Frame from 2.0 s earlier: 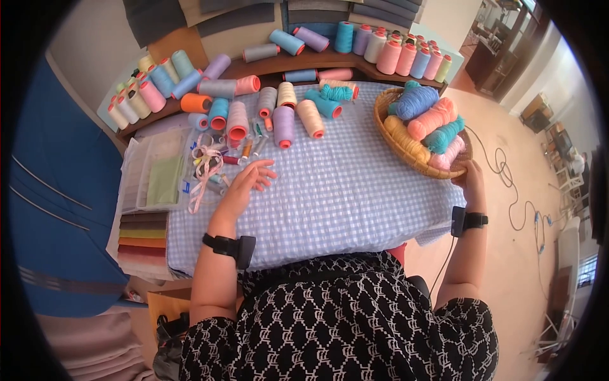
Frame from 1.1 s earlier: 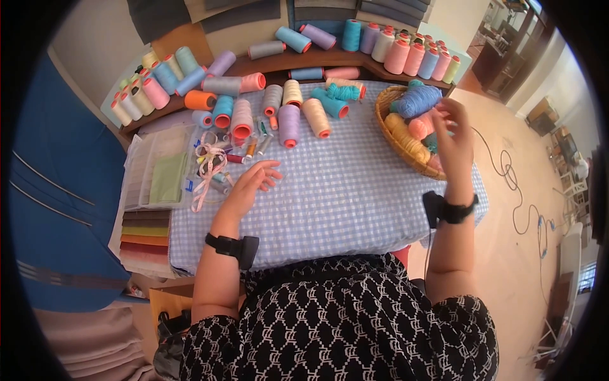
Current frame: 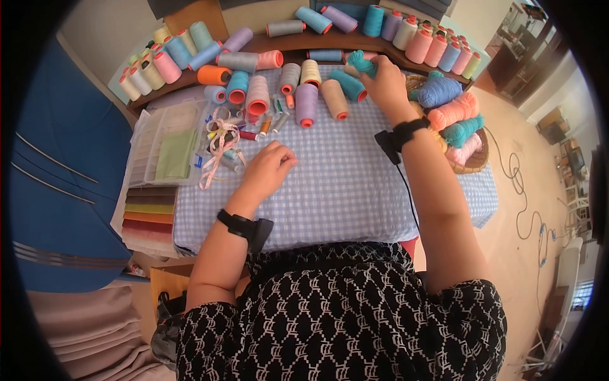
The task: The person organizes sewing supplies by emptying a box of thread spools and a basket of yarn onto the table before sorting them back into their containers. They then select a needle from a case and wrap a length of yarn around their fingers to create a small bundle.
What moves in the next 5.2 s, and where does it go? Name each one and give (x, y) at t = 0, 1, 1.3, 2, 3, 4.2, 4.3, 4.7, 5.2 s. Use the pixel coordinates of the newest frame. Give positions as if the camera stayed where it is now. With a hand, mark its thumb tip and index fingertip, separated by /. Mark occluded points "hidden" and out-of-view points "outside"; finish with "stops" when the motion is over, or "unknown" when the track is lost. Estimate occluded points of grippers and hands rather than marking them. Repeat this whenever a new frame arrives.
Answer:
small teal yarn bundle: (362, 64) (343, 145) (337, 146) stops
sewing needle: hidden (277, 133) (324, 126) (337, 128) (329, 135) stops
left hand: (293, 162)/(289, 160) (280, 141)/(279, 141) (319, 128)/(324, 133) (318, 133)/(324, 141) (327, 141)/(331, 146) stops
right hand: (364, 75)/(373, 61) (341, 148)/(342, 130) (329, 137)/(322, 126) (343, 126)/(340, 126) (334, 135)/(332, 137) stops

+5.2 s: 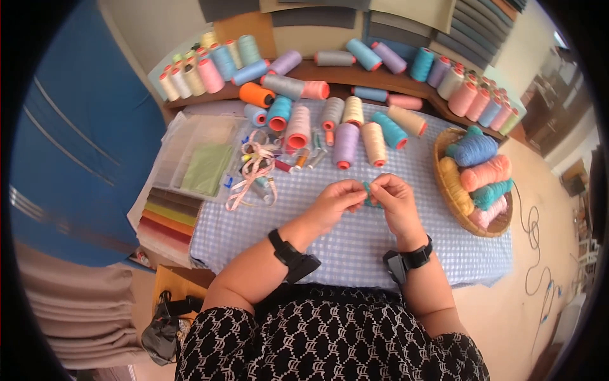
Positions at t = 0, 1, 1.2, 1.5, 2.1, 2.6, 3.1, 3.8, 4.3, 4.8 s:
sewing needle: (369, 187) (369, 184) (375, 179) (367, 183) (366, 187) (369, 184) (366, 186) (389, 170) (386, 172) hidden
left hand: (363, 193)/(365, 197) (360, 191)/(364, 194) (360, 191)/(363, 194) (358, 191)/(363, 193) (361, 191)/(364, 195) (359, 189)/(362, 195) (359, 191)/(364, 195) (329, 179)/(331, 179) (213, 182)/(212, 182) (216, 185)/(213, 186)
right hand: (371, 186)/(371, 187) (374, 184)/(370, 183) (381, 178)/(376, 178) (374, 183)/(370, 183) (370, 188)/(368, 189) (375, 183)/(371, 183) (372, 186)/(367, 186) (394, 170)/(390, 170) (391, 171)/(387, 172) unknown

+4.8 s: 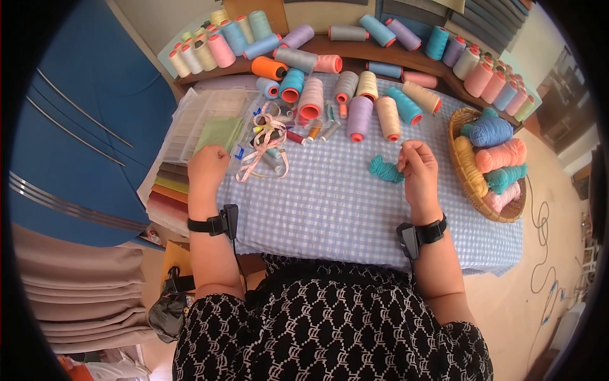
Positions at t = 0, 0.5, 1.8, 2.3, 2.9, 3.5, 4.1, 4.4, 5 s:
left hand: (226, 157)/(224, 158) (227, 159)/(226, 159) (235, 152)/(232, 150) (228, 156)/(228, 158) (224, 163)/(225, 157) (224, 163)/(222, 158) (221, 159)/(222, 156) (216, 155)/(217, 151) (208, 133)/(209, 133)

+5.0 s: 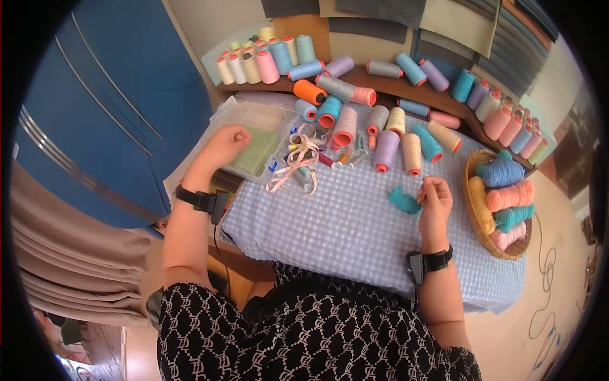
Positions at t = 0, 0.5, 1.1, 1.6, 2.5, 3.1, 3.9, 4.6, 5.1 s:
sewing needle: (423, 180) (422, 179) (364, 189) (421, 181) (422, 176) stops
lavender thread cone: (339, 67) (339, 67) (339, 67) (339, 67) (339, 67) (339, 67) (339, 67) (351, 69) (355, 64)
left hand: (249, 142)/(249, 142) (254, 147)/(255, 146) (354, 193)/(362, 164) (412, 169)/(416, 148) (372, 106)/(368, 105) (367, 123)/(367, 112) (355, 118)/(353, 97) (351, 80)/(348, 61) (352, 71)/(343, 59)
right hand: (426, 179)/(424, 180) (424, 179)/(422, 181) (371, 191)/(367, 183) (425, 178)/(422, 178) (423, 179)/(424, 176) stops

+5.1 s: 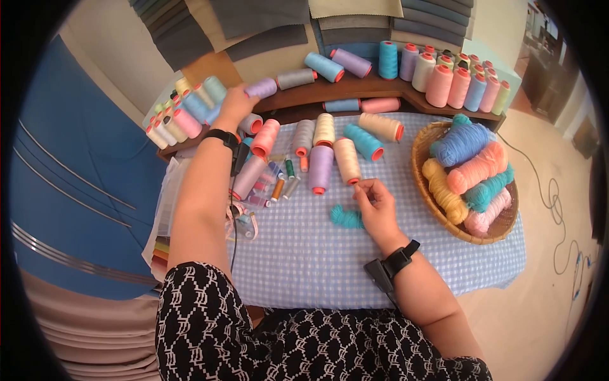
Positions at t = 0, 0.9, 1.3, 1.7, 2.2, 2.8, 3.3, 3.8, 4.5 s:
lavender thread cone: (261, 89) (236, 84) stops
periwinkle blue thread cone: (221, 111) (221, 111) (221, 111) (226, 104) (226, 91) (252, 83) stops
left hand: (259, 97)/(249, 87) (231, 78)/(226, 68) (225, 80)/(217, 71) (228, 113)/(223, 98) (229, 101)/(223, 88) (252, 85)/(245, 70) (252, 74)/(239, 58) (233, 77)/(225, 70) (230, 82)/(227, 70)

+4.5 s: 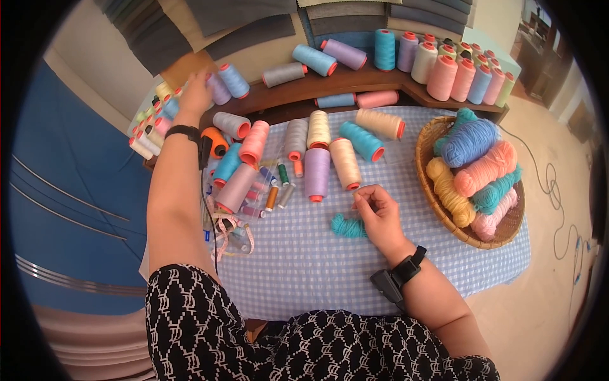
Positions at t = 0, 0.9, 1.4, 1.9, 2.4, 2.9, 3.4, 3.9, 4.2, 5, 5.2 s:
gray thread cone: (231, 125) (223, 119) (176, 130) (176, 138) stops
orange thread cone: (215, 142) (215, 142) (215, 142) (215, 142) (210, 133) (246, 82) (250, 78) stops
gray thread cone: (284, 74) (284, 74) (284, 74) (284, 74) (284, 74) (284, 74) (284, 74) (288, 72) (294, 72) (211, 84) (198, 99)
left hand: (212, 83)/(208, 70) (219, 102)/(206, 104) (179, 115)/(166, 113) (183, 122)/(180, 105) (212, 141)/(218, 121) (245, 83)/(237, 69) (249, 77)/(238, 64) (276, 84)/(281, 61) (283, 79)/(292, 61) (217, 82)/(200, 62) (200, 97)/(189, 80)

